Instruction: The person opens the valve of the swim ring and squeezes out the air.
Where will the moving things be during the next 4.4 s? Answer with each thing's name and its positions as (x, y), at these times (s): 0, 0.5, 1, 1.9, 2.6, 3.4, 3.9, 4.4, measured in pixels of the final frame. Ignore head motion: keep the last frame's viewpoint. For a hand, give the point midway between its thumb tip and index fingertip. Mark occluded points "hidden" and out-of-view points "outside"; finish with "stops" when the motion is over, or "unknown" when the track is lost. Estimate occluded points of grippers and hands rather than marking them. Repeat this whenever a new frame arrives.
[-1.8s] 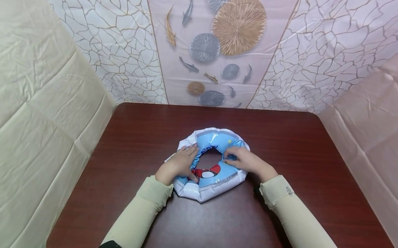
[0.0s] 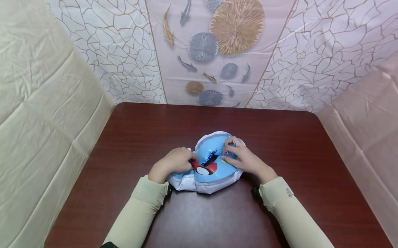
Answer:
left hand: (198, 165) (202, 167) (210, 152) (212, 156) (213, 158) unknown

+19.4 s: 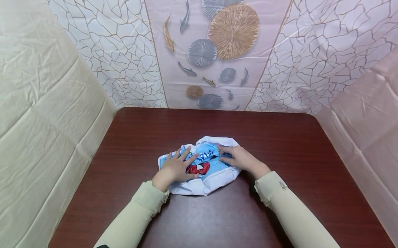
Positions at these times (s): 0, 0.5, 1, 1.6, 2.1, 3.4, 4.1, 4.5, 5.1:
right hand: (223, 159) (224, 158) (227, 152) (240, 145) (241, 147) (242, 148) (243, 146) (248, 145) (248, 144)

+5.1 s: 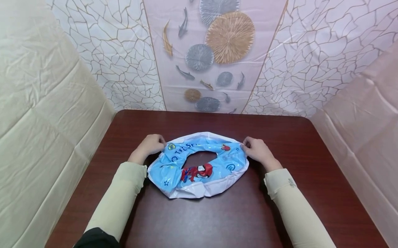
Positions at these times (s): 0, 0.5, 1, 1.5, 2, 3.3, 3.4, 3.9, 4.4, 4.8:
left hand: (170, 144) (180, 143) (176, 143) (171, 142) (171, 141) (159, 170) (157, 170) (150, 168) (153, 172) (167, 187)
right hand: (245, 146) (239, 142) (241, 145) (241, 140) (243, 141) (251, 165) (251, 165) (256, 164) (256, 169) (247, 179)

